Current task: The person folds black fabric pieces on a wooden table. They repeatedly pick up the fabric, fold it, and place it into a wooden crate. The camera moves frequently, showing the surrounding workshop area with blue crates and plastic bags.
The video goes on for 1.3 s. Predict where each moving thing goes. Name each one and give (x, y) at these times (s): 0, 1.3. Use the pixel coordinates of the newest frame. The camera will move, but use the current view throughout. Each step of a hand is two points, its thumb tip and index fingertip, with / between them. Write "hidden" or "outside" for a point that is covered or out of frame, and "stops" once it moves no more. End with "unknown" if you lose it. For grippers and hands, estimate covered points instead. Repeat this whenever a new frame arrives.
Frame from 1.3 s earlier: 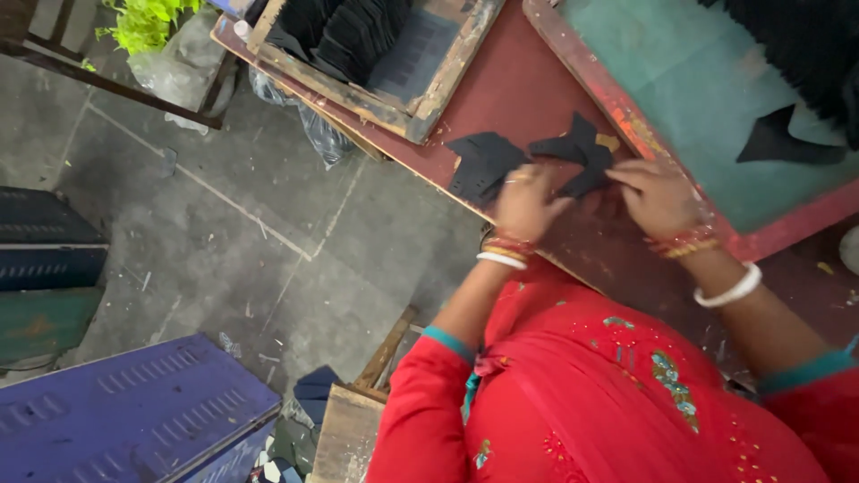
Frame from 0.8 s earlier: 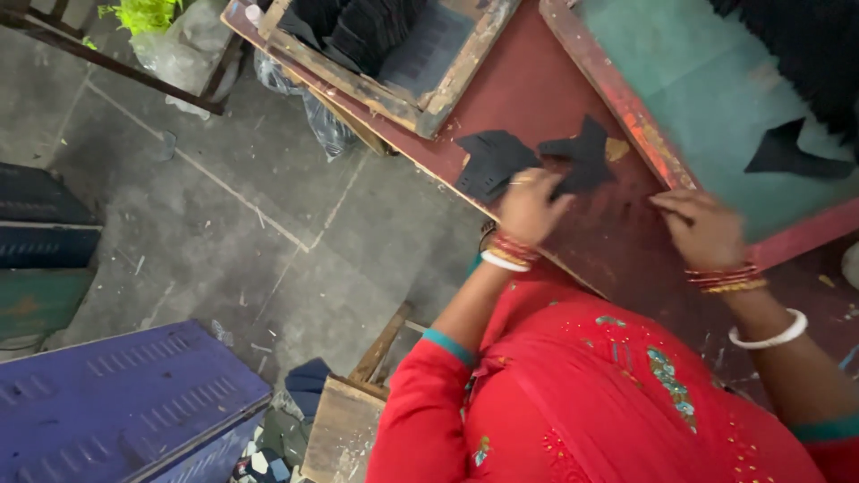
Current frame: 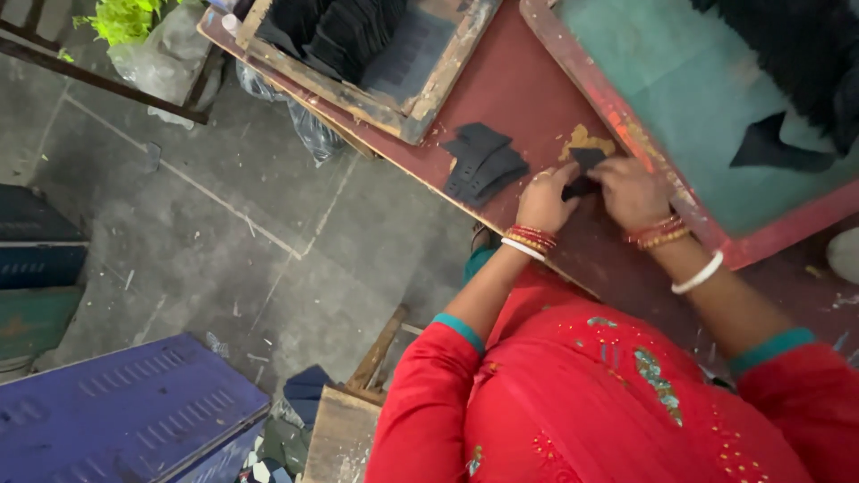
black Y-shaped fabric piece: (584, 169) (671, 105)
left hand: (575, 200)/(575, 164) (665, 148)/(680, 119)
right hand: (604, 186)/(591, 177) (642, 277)/(636, 257)

